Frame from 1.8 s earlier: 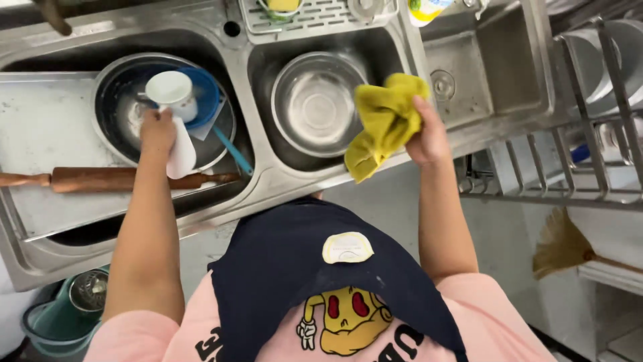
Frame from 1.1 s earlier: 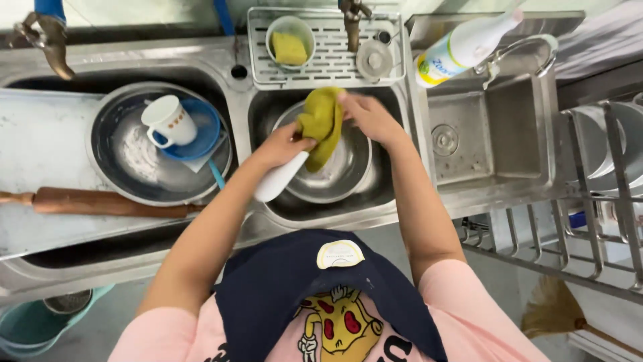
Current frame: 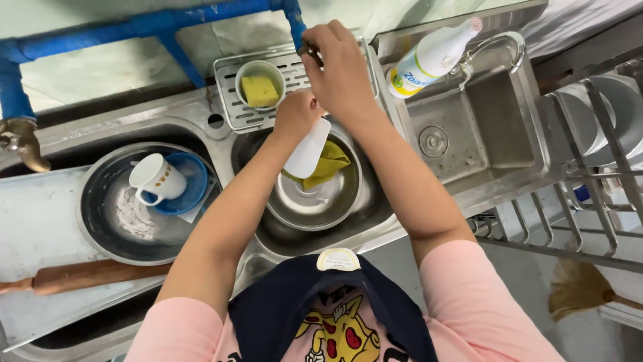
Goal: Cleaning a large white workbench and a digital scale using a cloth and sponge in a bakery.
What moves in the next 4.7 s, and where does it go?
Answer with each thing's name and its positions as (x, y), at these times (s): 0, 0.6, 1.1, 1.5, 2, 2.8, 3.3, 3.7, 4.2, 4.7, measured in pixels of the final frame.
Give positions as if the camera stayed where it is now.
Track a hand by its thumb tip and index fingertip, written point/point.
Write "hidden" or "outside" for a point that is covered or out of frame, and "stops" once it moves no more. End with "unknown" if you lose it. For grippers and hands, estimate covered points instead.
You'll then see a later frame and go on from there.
white plastic dough scraper: (307, 150) (311, 142) (304, 129) (289, 125) (323, 124) (156, 227) stops
yellow-green cloth: (325, 164) (325, 164) (325, 164) (325, 164) (307, 165) (314, 143) (313, 138) (296, 160) (289, 158) (287, 146)
yellow sponge with green scouring pad: (259, 92) (259, 92) (259, 92) (259, 92) (259, 92) (259, 92) (259, 92) (259, 88) (311, 101) (295, 112)
left hand: (327, 107)/(316, 106) (335, 96)/(321, 100) (300, 82)/(293, 83) (286, 106)/(292, 100) (314, 117)/(317, 112) (256, 167)/(255, 154) (326, 138)/(325, 132) (315, 147)/(316, 143) (302, 149)/(308, 145) (291, 129)/(304, 128)
right hand: (310, 53)/(315, 33) (323, 59)/(300, 65) (302, 133)/(302, 120) (306, 133)/(298, 116) (321, 171)/(322, 152) (310, 104)/(305, 105) (279, 96)/(277, 81) (267, 85)/(258, 80) (316, 80)/(299, 79) (292, 99)/(275, 89)

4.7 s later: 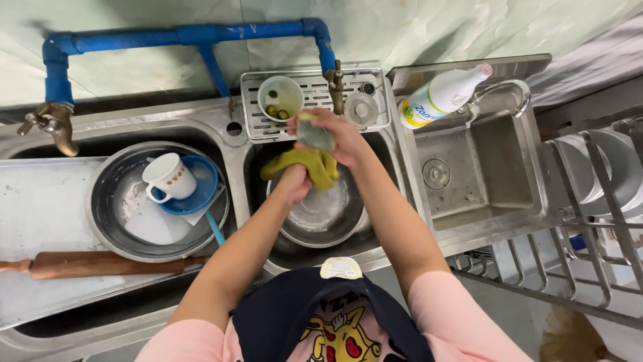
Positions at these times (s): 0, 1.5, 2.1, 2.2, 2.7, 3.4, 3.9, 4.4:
yellow-green cloth: (305, 165) (311, 174) (323, 142) (331, 151) (324, 143) (318, 117) (329, 95) (325, 88)
yellow sponge with green scouring pad: (315, 134) (392, 148) (367, 95) (367, 95) (367, 95) (367, 95) (359, 95) (351, 126)
left hand: (306, 148)/(318, 149) (338, 136)/(321, 146) (334, 121)/(321, 110) (337, 126)/(329, 110) (346, 148)/(355, 126) (332, 118)/(328, 106) (357, 99)/(337, 84) (336, 88)/(354, 81)
right hand: (315, 122)/(299, 111) (403, 137)/(391, 125) (350, 149)/(330, 154) (357, 148)/(321, 150) (312, 158)/(310, 158) (319, 143)/(326, 131) (346, 108)/(368, 90) (360, 119)/(350, 113)

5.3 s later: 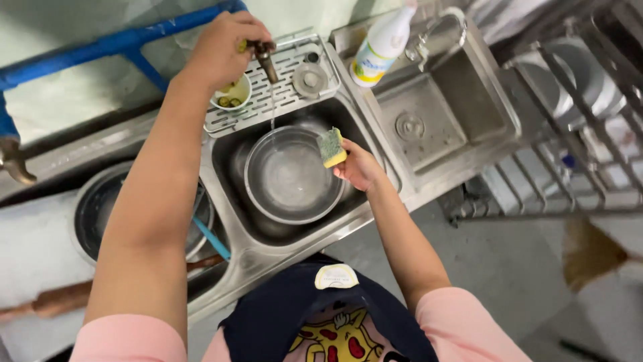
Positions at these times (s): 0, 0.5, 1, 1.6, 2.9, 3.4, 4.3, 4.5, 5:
yellow-green cloth: (242, 45) (254, 185) (364, 332) outside outside outside outside outside outside
yellow sponge with green scouring pad: (333, 147) (333, 183) (386, 359) outside outside outside outside outside outside
left hand: (252, 53)/(268, 42) (233, 153)/(248, 151) (364, 291)/(385, 294) outside outside outside outside outside outside
right hand: (343, 139)/(329, 140) (346, 183)/(335, 167) (392, 356)/(395, 321) outside outside outside outside outside outside

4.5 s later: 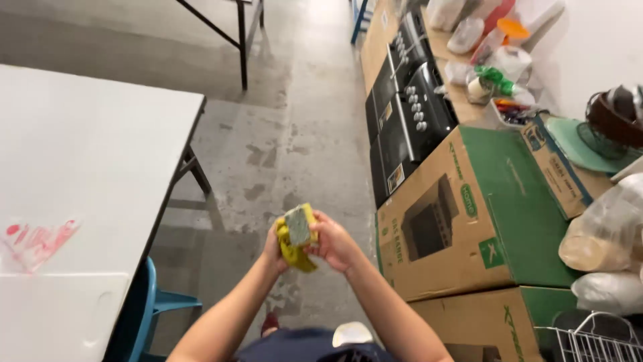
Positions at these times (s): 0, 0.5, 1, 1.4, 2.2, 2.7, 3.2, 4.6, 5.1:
yellow-green cloth: (292, 250) (327, 126) (320, 64) (332, 11) outside outside outside outside outside
yellow sponge with green scouring pad: (300, 224) (340, 97) (323, 24) outside outside outside outside outside outside
left hand: (285, 214)/(307, 211) (323, 104)/(338, 104) (309, 48)/(322, 49) outside outside outside outside outside outside
right hand: (313, 226)/(303, 214) (348, 92)/(340, 89) (329, 25)/(322, 25) outside outside outside outside outside outside

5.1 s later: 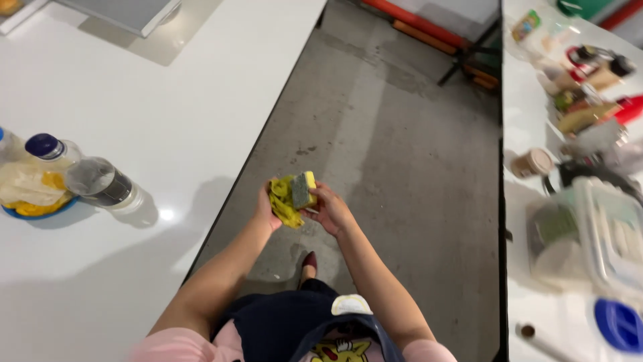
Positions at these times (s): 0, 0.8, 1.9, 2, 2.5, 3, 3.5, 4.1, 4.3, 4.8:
yellow-green cloth: (283, 202) (190, 132) (196, 133) (200, 130) (206, 129) (202, 133) (208, 137) (200, 153) stops
yellow sponge with green scouring pad: (303, 190) (216, 89) outside outside (215, 61) (203, 10) (197, 23) (186, 32) (227, 89) (172, 100)
left hand: (272, 179)/(293, 178) (176, 129)/(173, 137) (200, 131)/(190, 128) (206, 128)/(193, 125) (205, 123)/(197, 123) (204, 126)/(195, 126) (206, 126)/(198, 130) (197, 142)/(183, 145) (193, 147)/(182, 152) (192, 138)/(180, 142)
right hand: (314, 188)/(306, 179) (224, 96)/(221, 92) outside outside (234, 67)/(219, 57) (214, 26)/(205, 14) (208, 39)/(200, 27) (192, 49)/(190, 46) (245, 101)/(222, 94) (192, 112)/(167, 102)

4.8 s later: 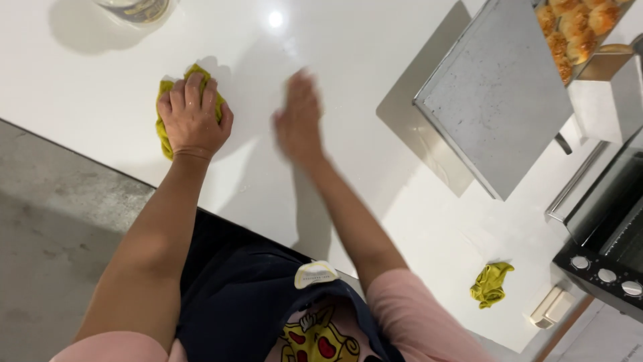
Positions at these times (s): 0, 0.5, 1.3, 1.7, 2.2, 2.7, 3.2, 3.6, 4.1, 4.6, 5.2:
yellow-green cloth: (186, 106) (185, 105) (178, 99) (175, 96) (182, 102) (183, 102) (182, 95) (184, 94) (183, 102) (182, 93) (187, 92)
yellow sponge with green scouring pad: (301, 88) (334, 22) (253, 93) (291, 31) (282, 98) (316, 64) (258, 105) (310, 49) (413, 135) (392, 202) (374, 211)
left hand: (223, 107)/(213, 86) (222, 104)/(212, 81) (217, 96)/(206, 69) (220, 97)/(209, 72) (216, 96)/(207, 71) (218, 94)/(210, 70) (217, 87)/(208, 57) (218, 94)/(210, 69) (207, 98)/(204, 77) (204, 92)/(204, 72) (199, 90)/(205, 70)
right hand: (280, 113)/(297, 80) (311, 36)/(334, 6) (252, 109)/(246, 84) (277, 49)/(288, 21) (268, 109)/(272, 83) (296, 80)/(313, 51) (248, 130)/(242, 97) (289, 77)/(303, 38) (389, 135)/(413, 122) (375, 206)/(392, 192) (358, 214)/(374, 199)

